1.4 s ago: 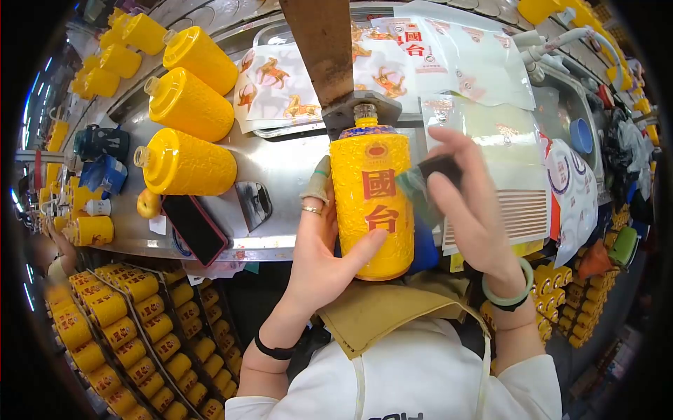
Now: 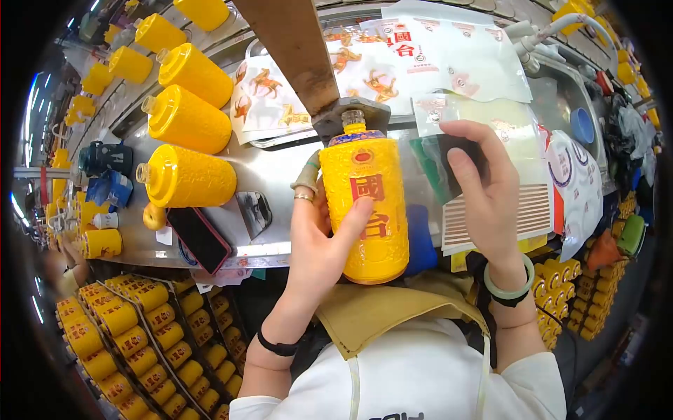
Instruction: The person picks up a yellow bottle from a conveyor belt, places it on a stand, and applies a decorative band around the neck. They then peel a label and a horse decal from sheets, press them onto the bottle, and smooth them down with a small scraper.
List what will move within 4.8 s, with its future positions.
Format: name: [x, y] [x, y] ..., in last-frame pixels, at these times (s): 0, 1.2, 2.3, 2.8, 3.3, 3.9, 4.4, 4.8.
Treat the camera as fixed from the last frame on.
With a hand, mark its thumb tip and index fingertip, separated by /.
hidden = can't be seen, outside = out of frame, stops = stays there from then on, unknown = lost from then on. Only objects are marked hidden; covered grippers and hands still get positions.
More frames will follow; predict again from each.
black and green scraper: [446, 165] [405, 160] [440, 193] [428, 192] [454, 189] [427, 154] [420, 169] [417, 167]
left hand: [366, 202]/[332, 155] [310, 208]/[328, 165] [418, 290]/[385, 212] [398, 278]/[404, 231] [409, 266]/[387, 184] [332, 195]/[311, 148] [353, 180]/[325, 132] [353, 182]/[324, 134]
right hand: [455, 152]/[446, 129] [414, 160]/[403, 115] [448, 185]/[447, 165] [440, 194]/[435, 179] [455, 194]/[463, 175] [397, 166]/[401, 123] [375, 179]/[382, 139] [381, 175]/[386, 135]

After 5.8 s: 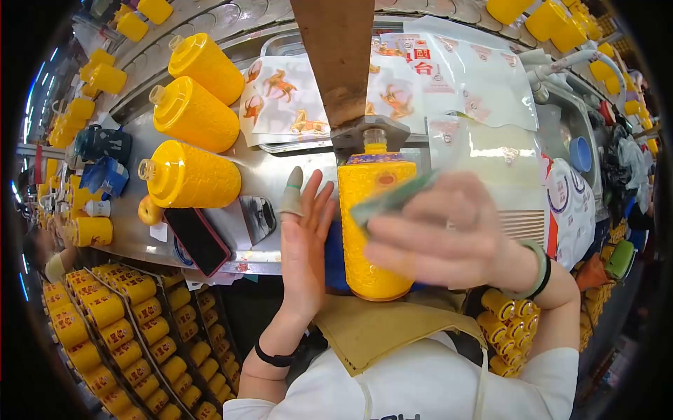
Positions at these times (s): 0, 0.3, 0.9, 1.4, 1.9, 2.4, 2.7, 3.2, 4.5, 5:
black and green scraper: [389, 199] [370, 221] [457, 172] [442, 196] [452, 205] [437, 226] [442, 224] [436, 226] [485, 146] [478, 160]
left hand: [281, 218]/[300, 169] [271, 225]/[301, 176] [374, 315]/[329, 217] [398, 287]/[380, 242] [400, 282]/[406, 246] [401, 284]/[372, 236] [386, 286]/[340, 220] [377, 241]/[342, 183] [407, 285]/[391, 229] [406, 274]/[381, 213]
right hand: [413, 247]/[385, 244] [398, 237]/[380, 215] [454, 174]/[464, 142] [442, 194]/[457, 175] [460, 202]/[464, 178] [404, 247]/[412, 209] [404, 247]/[415, 213] [394, 241]/[413, 212] [498, 153]/[514, 119] [490, 165]/[502, 133]

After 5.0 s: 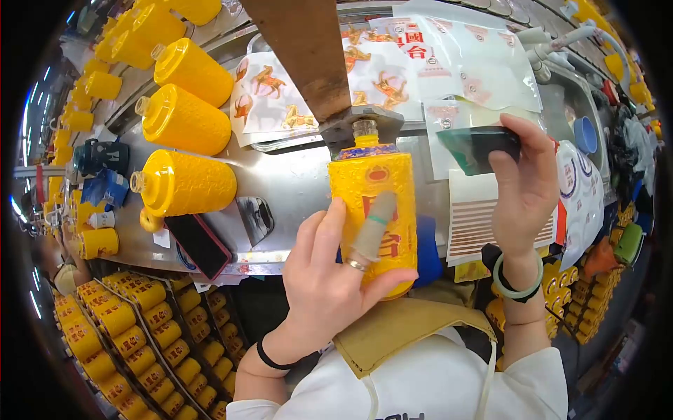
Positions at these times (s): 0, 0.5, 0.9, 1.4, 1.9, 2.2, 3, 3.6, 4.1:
black and green scraper: [477, 148] [465, 149] [413, 156] [400, 167] [386, 179] [424, 205] [455, 202] [456, 199] [394, 206]
left hand: [405, 272]/[375, 210] [409, 270]/[380, 190] [367, 222]/[330, 183] [274, 270]/[276, 179] [292, 294]/[298, 203] [373, 320]/[314, 222] [399, 282]/[400, 241] [400, 277]/[409, 235] [412, 280]/[335, 218]
right hand: [491, 153]/[502, 117] [479, 152]/[484, 119] [443, 168]/[431, 148] [391, 193]/[360, 185] [399, 235]/[389, 233] [431, 228]/[432, 201] [459, 199]/[465, 173] [461, 205]/[471, 169] [420, 199]/[409, 177]

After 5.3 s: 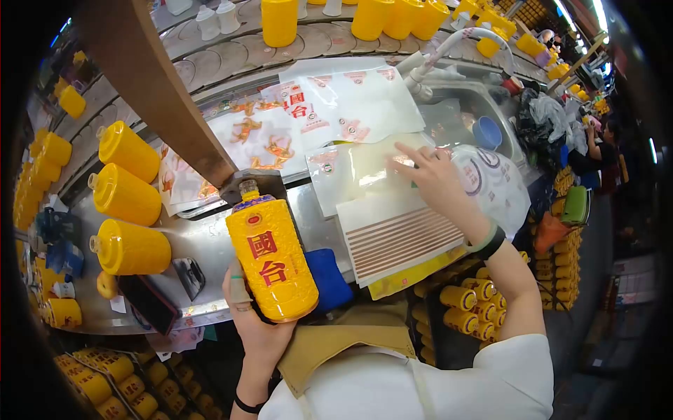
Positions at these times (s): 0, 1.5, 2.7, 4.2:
black and green scraper: hidden [430, 133] [327, 280] [325, 276]
small round decal: [397, 164] hidden [280, 293] [281, 292]
left hand: [308, 301]/[241, 260] [302, 297]/[247, 255] [291, 312]/[240, 260] [294, 309]/[243, 262]
right hand: [419, 176]/[396, 161] [416, 136]/[425, 135] [294, 288]/[313, 280] [288, 287]/[312, 279]

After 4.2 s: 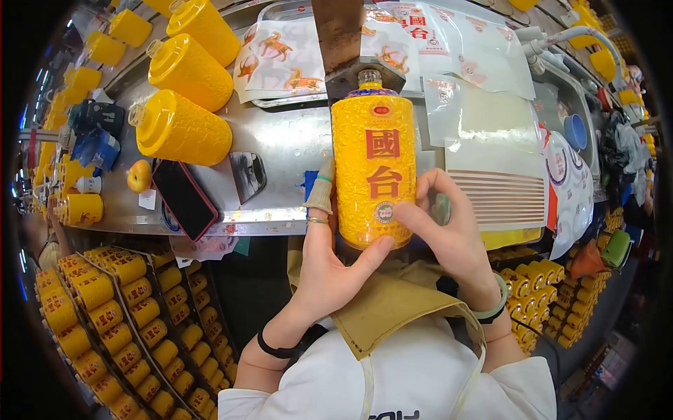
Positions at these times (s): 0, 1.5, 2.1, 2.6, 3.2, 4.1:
black and green scraper: [440, 208] [442, 211] [437, 235] [435, 257] [426, 255] [444, 239]
small round decal: [385, 212] [383, 213] [379, 213] [406, 206] [408, 206] [367, 210]
left hand: [390, 239]/[338, 166] [401, 232]/[343, 161] [400, 230]/[346, 162] [380, 238]/[340, 173] [376, 235]/[340, 175] [356, 235]/[367, 223]
right hand: [392, 210]/[419, 208] [455, 195]/[453, 177] [437, 227]/[441, 214] [443, 239]/[448, 228] [433, 236]/[435, 228] [461, 219]/[456, 209]

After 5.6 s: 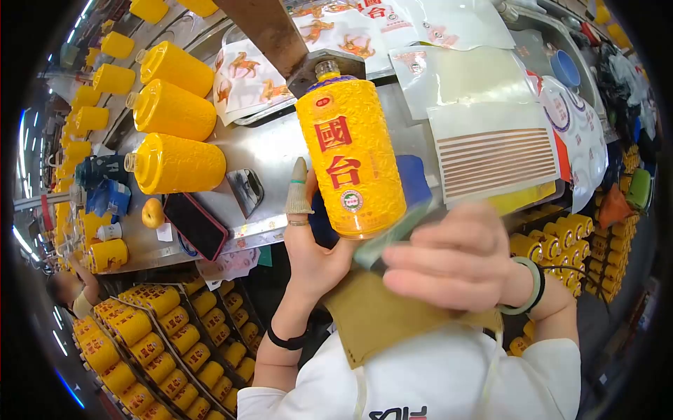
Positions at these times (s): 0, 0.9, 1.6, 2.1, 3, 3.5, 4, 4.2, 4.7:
black and green scraper: [391, 239] [409, 251] [406, 249] [445, 225] [457, 177] [411, 185] [354, 194] [363, 93] [334, 121]
small round decal: [351, 201] [393, 187] [392, 188] [362, 198] hidden hidden hidden [352, 202] [365, 200]
left hand: [363, 223]/[304, 165] [380, 221]/[312, 167] [372, 220]/[309, 167] [352, 232]/[334, 215] [364, 219]/[359, 190] [377, 222]/[294, 159] [369, 220]/[306, 162] [369, 214]/[304, 158] [379, 224]/[288, 160]
right hand: [412, 270]/[398, 268] [410, 244]/[425, 226] [408, 237]/[425, 219] [454, 214]/[466, 198] [463, 177]/[460, 142] [367, 221]/[335, 193] [381, 191]/[365, 172] [387, 136]/[366, 116] [366, 147]/[334, 136]

